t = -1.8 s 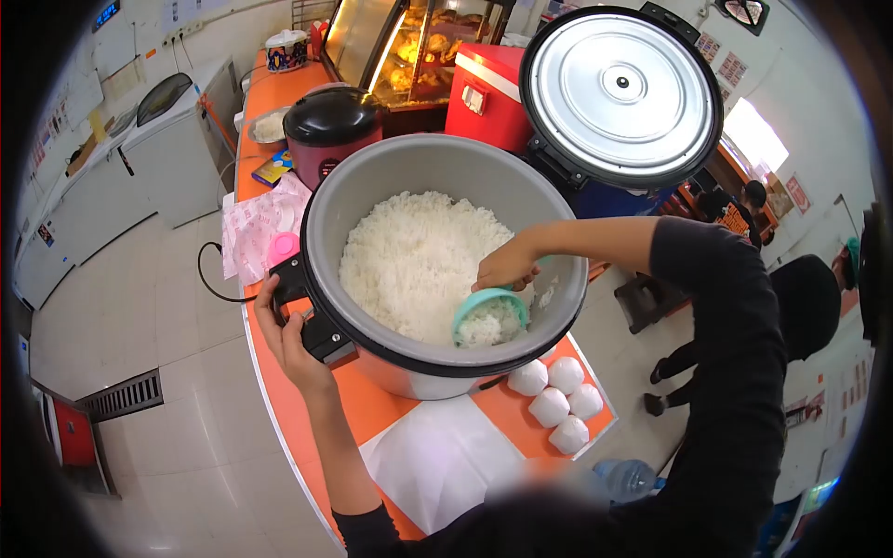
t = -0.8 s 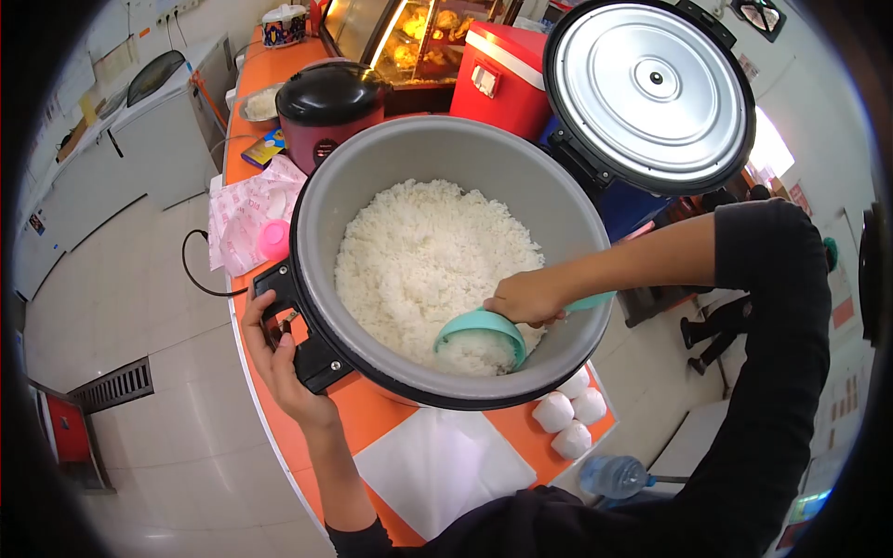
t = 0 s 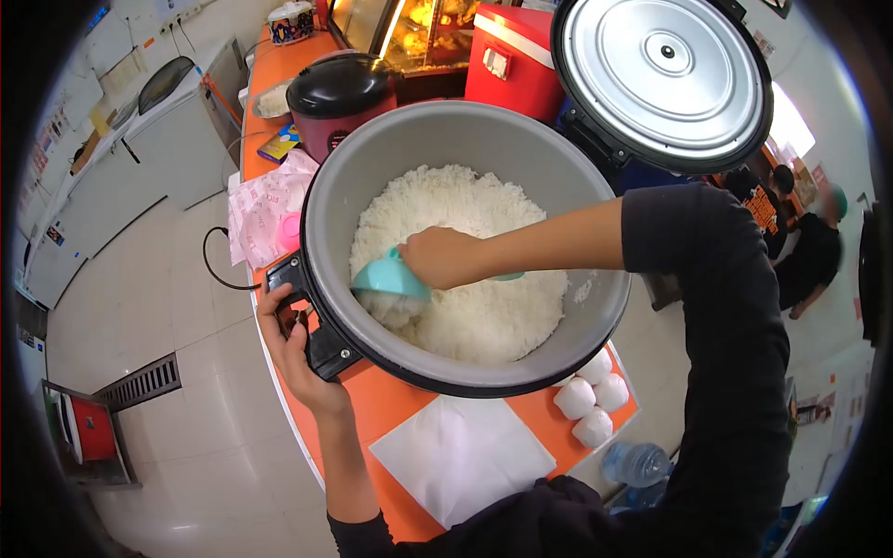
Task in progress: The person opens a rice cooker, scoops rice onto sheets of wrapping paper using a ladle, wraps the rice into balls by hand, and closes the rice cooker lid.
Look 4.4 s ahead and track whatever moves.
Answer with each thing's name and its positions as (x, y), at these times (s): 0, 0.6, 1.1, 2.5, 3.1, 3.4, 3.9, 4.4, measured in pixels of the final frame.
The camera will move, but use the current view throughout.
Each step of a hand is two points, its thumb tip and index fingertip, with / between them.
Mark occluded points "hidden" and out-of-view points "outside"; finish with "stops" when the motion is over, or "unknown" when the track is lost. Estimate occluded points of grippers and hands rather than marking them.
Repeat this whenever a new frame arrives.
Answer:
teal rice ladle: (393, 278) (445, 318) (551, 270) (454, 444) (440, 239) (456, 260) stops
left hand: (296, 326)/(286, 283) (294, 328)/(289, 288) (407, 505)/(389, 483) (490, 499)/(425, 474) (407, 468)/(383, 449) (397, 464)/(379, 440) (448, 525)/(437, 511) (459, 531)/(455, 522)
right hand: (425, 261)/(432, 261) (466, 286)/(495, 315) (587, 263)/(606, 285) (479, 480)/(484, 454) (513, 260)/(522, 234) (529, 496)/(528, 489) (523, 494)/(513, 481) (496, 528)/(489, 522)

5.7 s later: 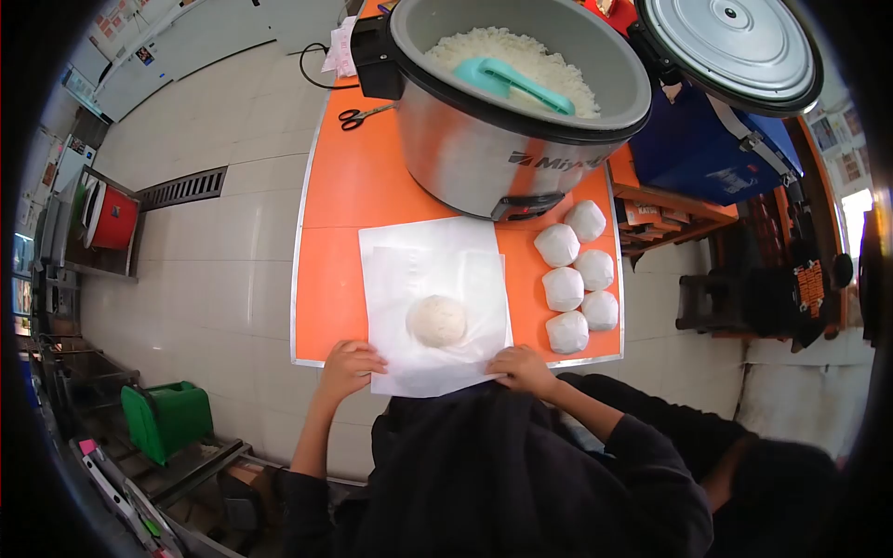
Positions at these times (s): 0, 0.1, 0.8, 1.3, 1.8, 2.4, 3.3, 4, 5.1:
teal rice ladle: (500, 80) (500, 80) (500, 80) (500, 80) (500, 80) (500, 80) (500, 80) (500, 80) (557, 73)
large silver rice cooker: (508, 109) (508, 109) (508, 109) (508, 109) (508, 109) (508, 109) (508, 109) (508, 109) (507, 63)
white rice wrapping paper: (438, 319) (438, 316) (439, 302) (440, 315) (443, 331) (436, 318) (444, 308) (533, 271) (527, 265)
left hand: (374, 369)/(382, 364) (368, 355)/(373, 353) (460, 360)/(446, 321) (471, 357)/(443, 318) (439, 360)/(422, 326) (405, 330)/(402, 326) (445, 337)/(417, 302) (541, 270)/(522, 247) (360, 22)/(358, 7)
right hand: (496, 377)/(489, 365) (501, 356)/(500, 354) (433, 275)/(435, 243) (436, 296)/(423, 287) (442, 362)/(442, 327) (474, 319)/(481, 315) (449, 313)/(462, 287) (603, 298)/(626, 270) (550, 60)/(564, 69)

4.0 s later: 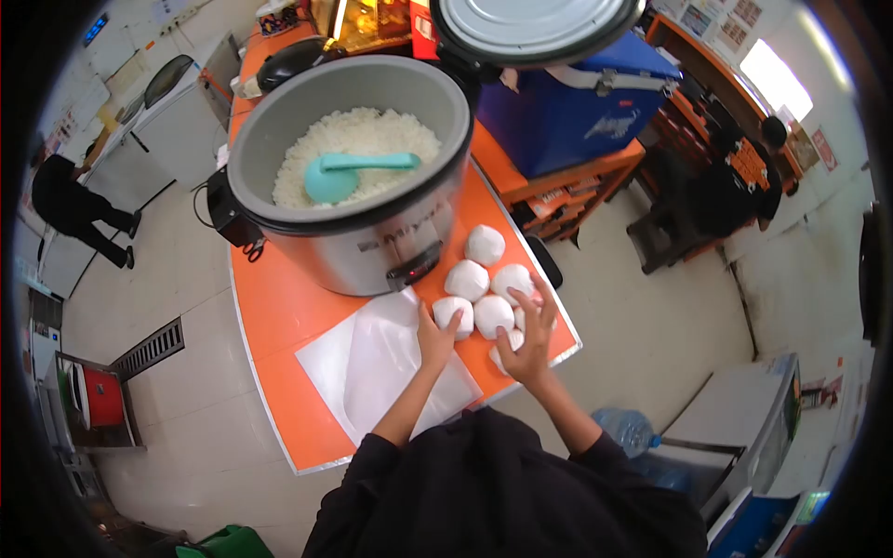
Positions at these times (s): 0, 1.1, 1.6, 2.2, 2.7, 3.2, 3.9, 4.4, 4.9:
teal rice ladle: (346, 172) (397, 141) (380, 197) (332, 224) (319, 176) (317, 218) (378, 185) (552, 124) (463, 377)
large silver rice cooker: (352, 179) (344, 159) (354, 163) (356, 169) (360, 172) (361, 176) stops
white rice wrapping paper: (398, 365) (398, 365) (398, 365) (398, 365) (398, 365) (398, 365) (398, 365) (504, 344) (400, 362)
left hand: (455, 313)/(432, 301) (204, 189)/(201, 170) (213, 201)/(212, 171) (213, 201)/(213, 173) (213, 201)/(213, 173) (213, 200)/(214, 174) (192, 230)/(187, 209) (452, 369)/(423, 344) (346, 404)/(355, 412)
right hand: (499, 324)/(506, 291) (375, 127)/(391, 127) (363, 179)/(391, 181) (320, 190)/(334, 201) (310, 140)/(332, 148) (309, 177)/(332, 195) (360, 153)/(372, 143) (559, 145)/(554, 164) (463, 374)/(474, 388)

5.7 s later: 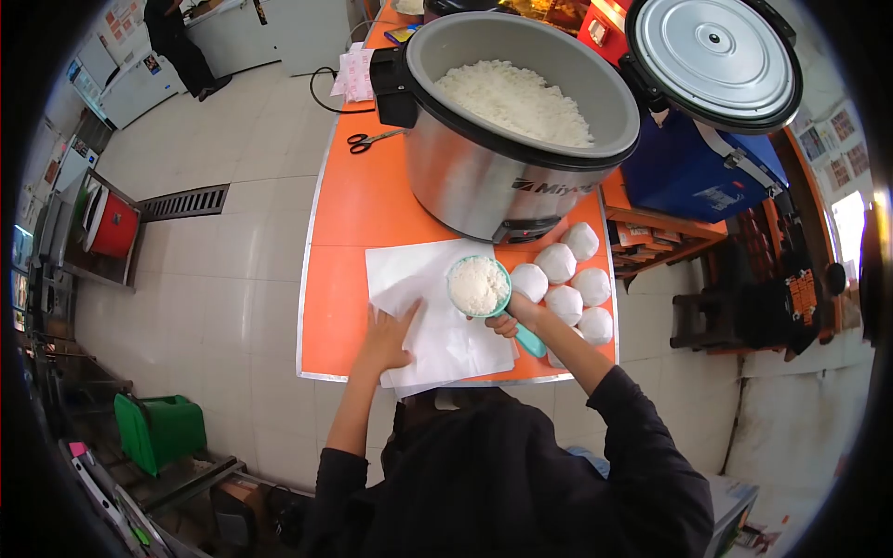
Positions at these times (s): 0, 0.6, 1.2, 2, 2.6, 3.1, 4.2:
teal rice ladle: (481, 289) (439, 313) (517, 57) (511, 122) stops
left hand: (410, 353)/(419, 303) (405, 349)/(392, 271) (390, 396)/(381, 394) (394, 364)/(401, 355) (359, 332)/(363, 337) (390, 330)/(382, 330) (481, 367)/(441, 336)
right hand: (487, 304)/(494, 315) (442, 331)/(456, 312) (545, 98)/(550, 73) (501, 364)/(495, 354) (494, 317)/(499, 333) (489, 309)/(488, 317) (435, 301)/(423, 298)

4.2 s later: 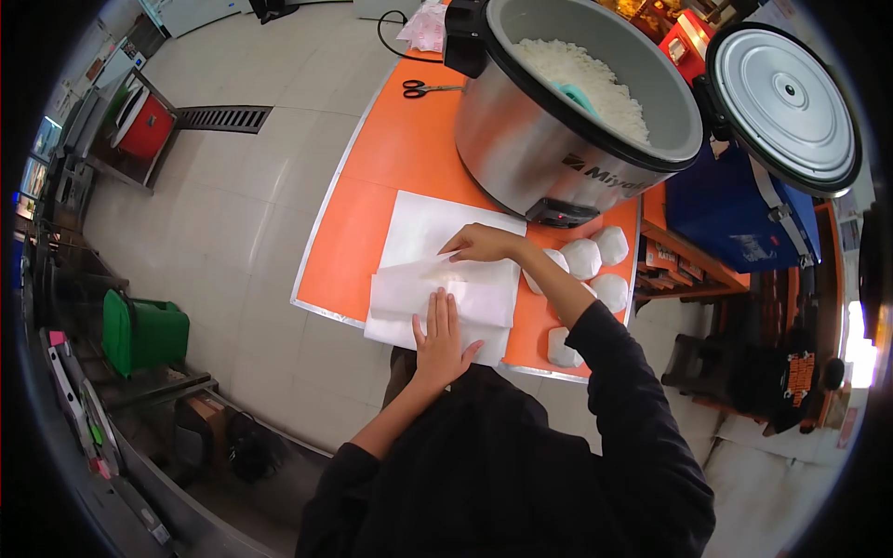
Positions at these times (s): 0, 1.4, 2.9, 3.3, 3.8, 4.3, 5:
teal rice ladle: (575, 99) (575, 99) (575, 99) (575, 99) (554, 100) (576, 46) (581, 108)
large silver rice cooker: (565, 114) (565, 114) (565, 114) (565, 114) (565, 114) (578, 95) (578, 97)
white rice wrapping paper: (444, 292) (441, 293) (500, 310) (543, 310) stops
left hand: (480, 341)/(448, 297) (408, 292)/(408, 282) (507, 308)/(481, 268) (435, 297)/(423, 250) (419, 188)/(414, 183) (458, 4)/(460, 1) (457, 5)/outside
right hand: (452, 260)/(440, 254) (473, 295)/(481, 287) (520, 319)/(534, 301) (579, 296)/(590, 285) (571, 114)/(576, 97) (590, 38)/(596, 51) (592, 94)/(602, 109)

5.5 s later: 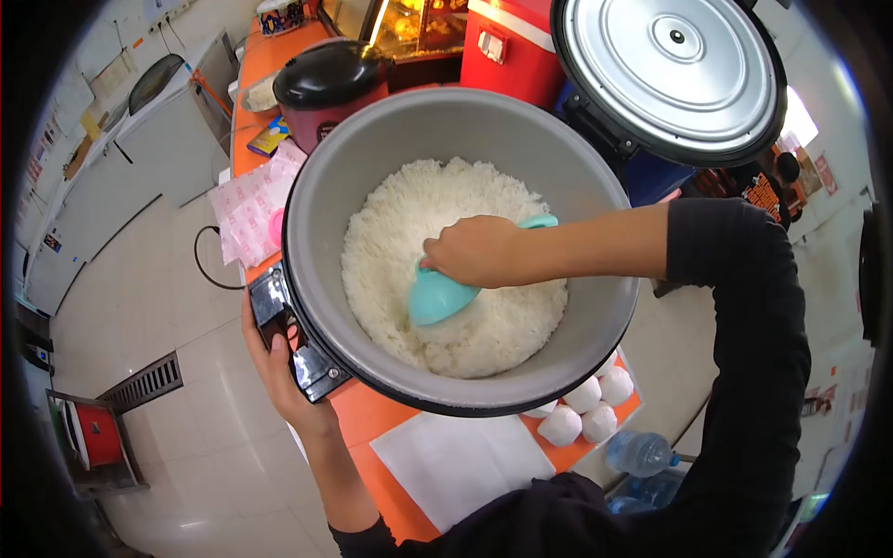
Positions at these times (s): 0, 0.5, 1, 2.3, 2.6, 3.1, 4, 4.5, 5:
teal rice ladle: (444, 292) (482, 331) (516, 300) (462, 457) (556, 260) (533, 298) stops
left hand: (270, 333)/(252, 287) (269, 338)/(249, 288) (263, 362)/(251, 316) (481, 525)/(436, 504) (466, 542)/(455, 523) (465, 539)/(456, 524) (459, 538)/(453, 537) (450, 530)/(430, 544) (460, 520)/(436, 513)
right hand: (437, 266)/(455, 257) (480, 293)/(524, 327) (520, 283)/(551, 292) (487, 489)/(488, 463) (620, 395)/(624, 326) (515, 523)/(503, 519) (505, 510)/(499, 504) (511, 502)/(491, 504) (520, 513)/(499, 513)

